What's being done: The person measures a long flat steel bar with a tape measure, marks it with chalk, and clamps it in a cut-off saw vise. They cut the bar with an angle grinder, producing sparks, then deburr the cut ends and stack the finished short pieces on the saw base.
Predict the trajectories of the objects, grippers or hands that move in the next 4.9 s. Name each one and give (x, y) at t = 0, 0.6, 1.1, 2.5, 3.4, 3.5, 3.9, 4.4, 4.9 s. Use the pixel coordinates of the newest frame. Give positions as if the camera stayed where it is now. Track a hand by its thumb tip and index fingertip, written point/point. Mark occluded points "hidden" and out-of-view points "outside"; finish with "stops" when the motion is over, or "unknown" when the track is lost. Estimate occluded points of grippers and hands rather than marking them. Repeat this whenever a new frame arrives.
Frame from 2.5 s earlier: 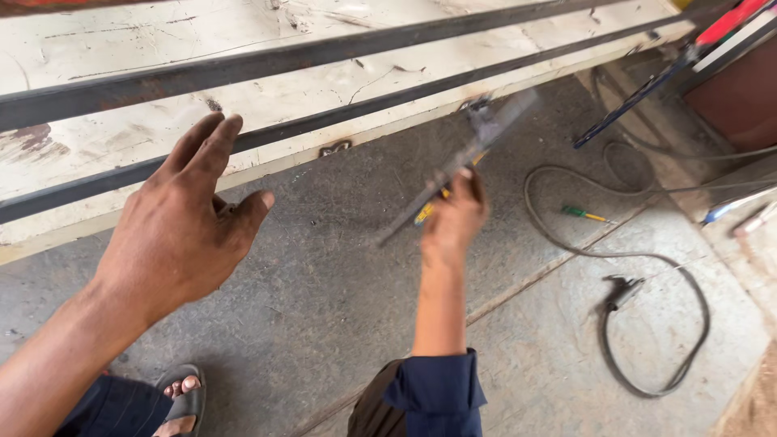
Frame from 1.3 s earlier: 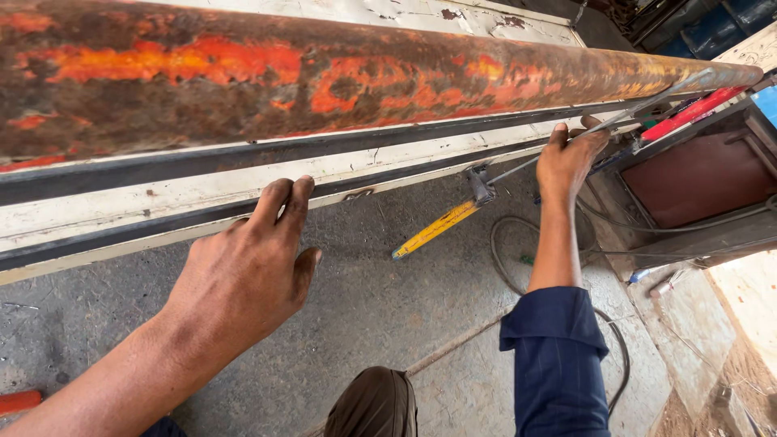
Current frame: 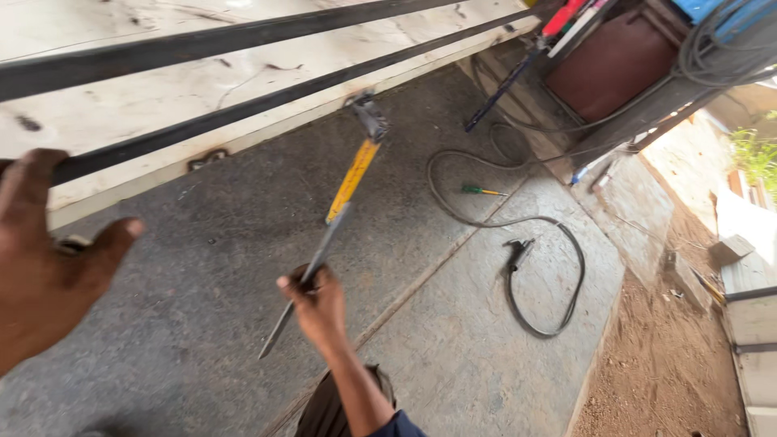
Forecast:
short flat steel strip: (306, 282) (294, 273) (271, 272) outside hidden hidden hidden hidden hidden
white and green tape measure: (73, 245) (147, 390) hidden hidden hidden hidden hidden hidden hidden
left hand: (130, 228)/(68, 169) (209, 373)/(194, 288) (225, 426)/(215, 364) unknown
right hand: (280, 280)/(295, 281) (270, 283)/(289, 282) (267, 282)/(285, 280) outside unknown

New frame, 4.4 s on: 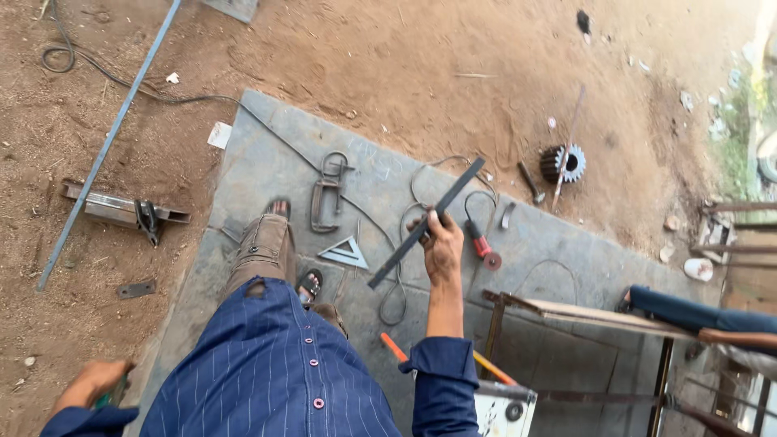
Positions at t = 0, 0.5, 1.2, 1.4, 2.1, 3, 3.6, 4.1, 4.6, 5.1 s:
short flat steel strip: (426, 222) (401, 73) outside outside outside stops
white and green tape measure: (106, 397) (148, 218) (238, 77) hidden hidden (186, 17) (175, 48) stops
long flat steel bar: (115, 131) (115, 131) (115, 131) (115, 131) (196, 34) (173, 14) outside stops
left hand: (145, 354)/(137, 372) (180, 188)/(171, 190) (232, 67)/(235, 79) (256, 35)/(244, 32) outside (188, 19)/(183, 20) (176, 51)/(175, 53) stops
right hand: (433, 214)/(428, 210) (407, 89)/(413, 86) outside outside outside outside outside outside stops

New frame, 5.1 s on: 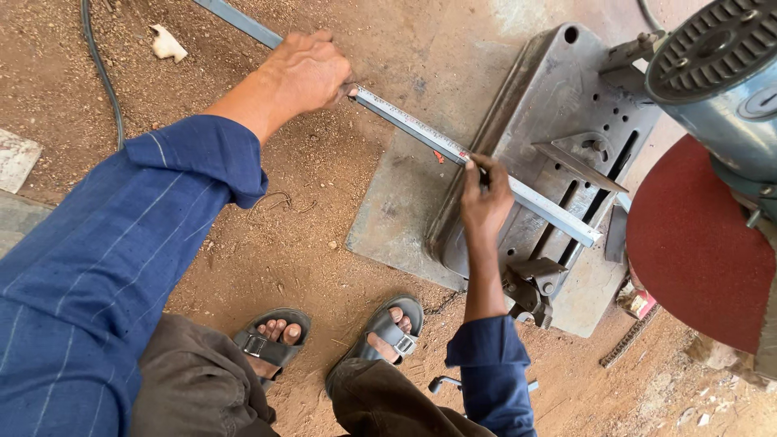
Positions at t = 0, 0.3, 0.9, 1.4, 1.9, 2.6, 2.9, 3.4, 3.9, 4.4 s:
white and green tape measure: (340, 87) (339, 86) (341, 86) (340, 86) (339, 86) (338, 81) (334, 178) (336, 196) stops
long flat steel bar: (346, 89) (346, 89) (346, 89) (346, 89) (346, 89) (346, 89) (346, 89) (363, 95) (377, 99) (373, 98)
small white chalk stick: (467, 159) (438, 176) (457, 152) (459, 152) (456, 151) (448, 208) (462, 226) (449, 157) (449, 161) (439, 174)
left hand: (335, 87)/(334, 84) (328, 87)/(328, 85) (327, 84)/(325, 83) (335, 83)/(328, 79) (340, 86)/(326, 77) (341, 88)/(348, 76) (343, 190)/(357, 157) (312, 81)/(322, 54) (306, 74)/(318, 67) (303, 73)/(320, 61)
right hand: (466, 162)/(473, 157) (442, 180)/(446, 176) (458, 154)/(460, 152) (461, 155)/(462, 153) (460, 155)/(460, 154) (452, 212)/(457, 210) (467, 231)/(470, 227) (449, 168)/(454, 163) (448, 169)/(454, 165) (437, 178)/(440, 176)

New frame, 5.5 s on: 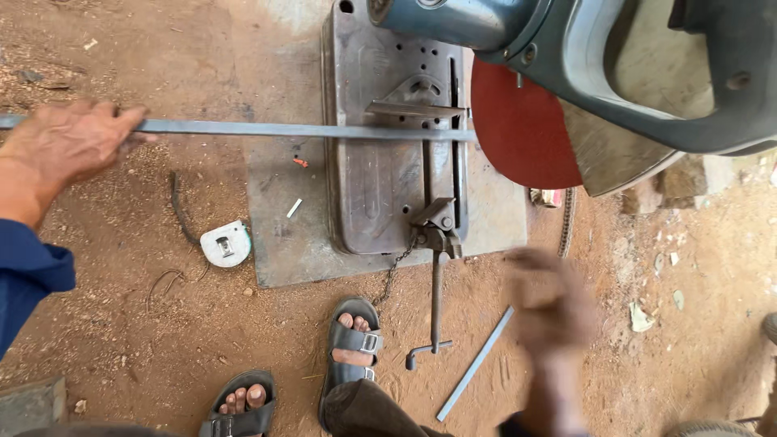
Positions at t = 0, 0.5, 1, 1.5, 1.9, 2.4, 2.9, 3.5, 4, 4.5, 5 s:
long flat steel bar: (237, 127) (241, 104) (247, 107) (240, 105) (243, 105) (242, 106) (236, 105) (239, 104) (237, 103) (196, 95) (198, 95)
blue cut-off saw with red disc: (577, 67) (578, 51) (550, 79) (539, 90) (538, 92) (535, 94) (536, 92) (540, 88) (540, 89) (537, 67) (536, 70)
left hand: (140, 137)/(120, 130) (177, 107)/(154, 96) (176, 110)/(152, 105) (177, 104)/(153, 92) (175, 109)/(151, 106) (178, 110)/(146, 111) (181, 105)/(146, 108) (170, 106)/(141, 110) (186, 107)/(163, 100) (200, 101)/(174, 101) (197, 103)/(166, 108)
right hand: (516, 274)/(541, 252) (688, 1)/outside (632, 107)/(648, 74) (612, 127)/(632, 93) (612, 127)/(631, 94) (614, 132)/(635, 95) (615, 135)/(640, 104) (625, 125)/(654, 88) (609, 136)/(639, 101) (599, 132)/(626, 109) (595, 133)/(622, 114)

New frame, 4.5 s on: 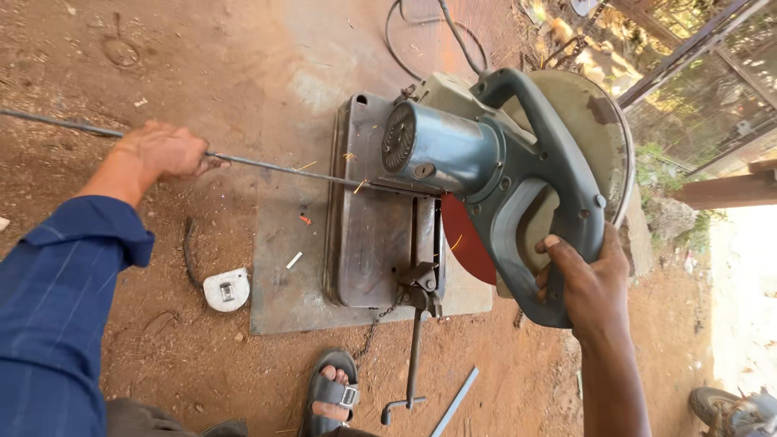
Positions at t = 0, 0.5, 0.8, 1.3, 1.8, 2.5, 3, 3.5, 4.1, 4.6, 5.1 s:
long flat steel bar: (218, 157) (219, 156) (216, 155) (213, 153) (210, 151) (208, 152) (207, 152) (204, 149) (372, 195) stops
blue cut-off saw with red disc: (510, 188) (508, 190) (508, 186) (507, 183) (505, 184) (503, 187) (501, 189) (501, 189) (535, 126) (535, 126) (515, 125)
short flat steel piece: hidden hidden hidden hidden hidden hidden hidden hidden hidden (453, 211) (498, 193)
short flat steel piece: hidden hidden hidden hidden hidden hidden hidden hidden hidden (462, 207) (504, 187)
left hand: (224, 164)/(198, 160) (220, 165)/(189, 165) (223, 165)/(194, 161) (226, 164)/(195, 159) (225, 162)/(191, 158) (221, 163)/(191, 158) (217, 164)/(189, 157) (217, 159)/(191, 152) (452, 134)/(458, 63) (633, 186)/(664, 156) unknown
right hand: (552, 239)/(569, 224) (549, 240)/(567, 227) (545, 241)/(564, 229) (541, 241)/(559, 233) (539, 245)/(558, 233) (535, 250)/(552, 239) (532, 253)/(551, 238) (533, 251)/(555, 234) (578, 288)/(577, 279) (448, 226)/(454, 196) (496, 202)/(501, 198)

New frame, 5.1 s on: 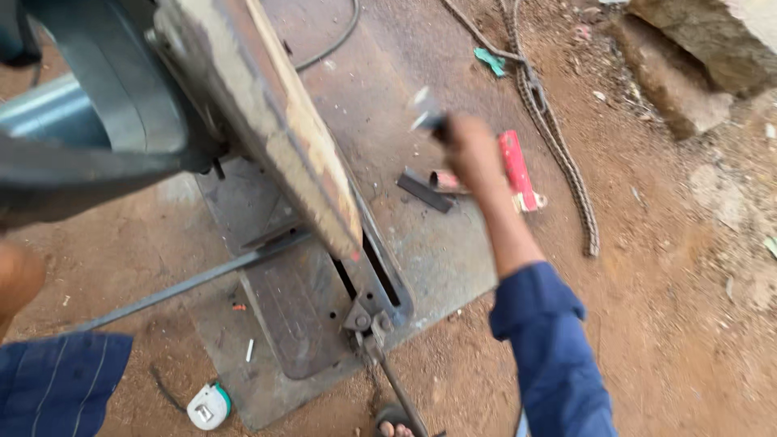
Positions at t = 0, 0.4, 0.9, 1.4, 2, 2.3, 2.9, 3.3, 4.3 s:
blue cut-off saw with red disc: (234, 130) (241, 131) (205, 120) (183, 136) (196, 144) (199, 142) (211, 147) (203, 153) (230, 177)
short flat steel piece: (437, 127) (482, 289) (503, 259) (465, 186) (466, 265) (383, 283) (482, 216) (401, 222) (408, 294)
short flat steel piece: (433, 119) (479, 284) (466, 333) (466, 333) (466, 333) (466, 333) (466, 333) (466, 333) hidden
right hand: (441, 139)/(445, 130) (474, 262)/(471, 255) (467, 249)/(464, 237) (381, 218)/(386, 209) (394, 253)/(393, 232) (375, 271)/(362, 278) (489, 226)/(483, 203) (414, 278)/(400, 256) (411, 285)/(402, 306)

